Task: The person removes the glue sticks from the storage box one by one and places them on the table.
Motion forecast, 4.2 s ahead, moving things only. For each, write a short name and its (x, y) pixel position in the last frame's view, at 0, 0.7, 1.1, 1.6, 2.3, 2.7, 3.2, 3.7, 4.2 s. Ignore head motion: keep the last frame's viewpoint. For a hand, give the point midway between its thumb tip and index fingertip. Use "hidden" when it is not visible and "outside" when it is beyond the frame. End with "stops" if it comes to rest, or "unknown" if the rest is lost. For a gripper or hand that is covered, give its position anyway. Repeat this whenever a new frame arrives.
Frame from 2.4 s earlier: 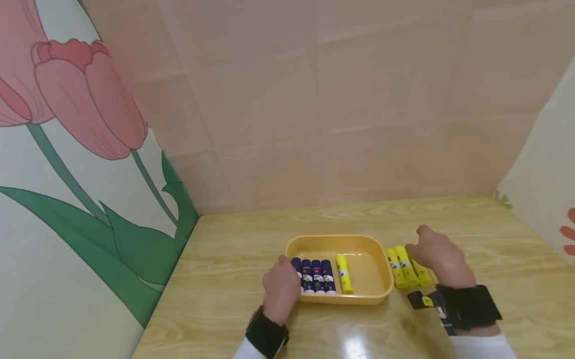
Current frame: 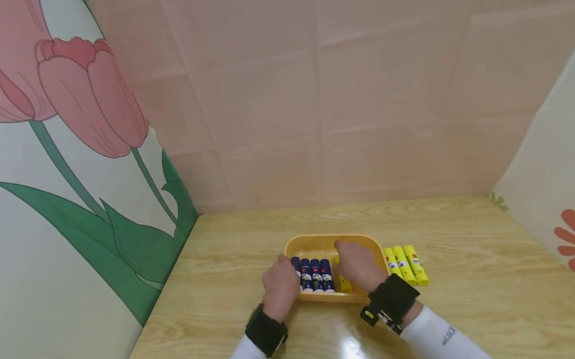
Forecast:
yellow glue stick: (343, 277) (343, 277) (346, 277) (348, 276) (349, 276) (349, 276) (350, 274) (349, 264) (359, 255)
right hand: (350, 259) (353, 262) (355, 260) (357, 260) (355, 259) (354, 259) (355, 255) (357, 253) (367, 246)

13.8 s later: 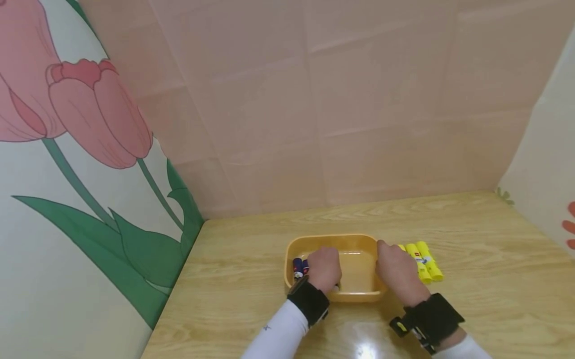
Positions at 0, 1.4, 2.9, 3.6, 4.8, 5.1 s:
dark blue glue stick: (336, 278) (333, 271) (335, 259) (313, 262) (276, 263) (272, 265)
left hand: (348, 269) (349, 259) (352, 252) (331, 250) (293, 249) (290, 252)

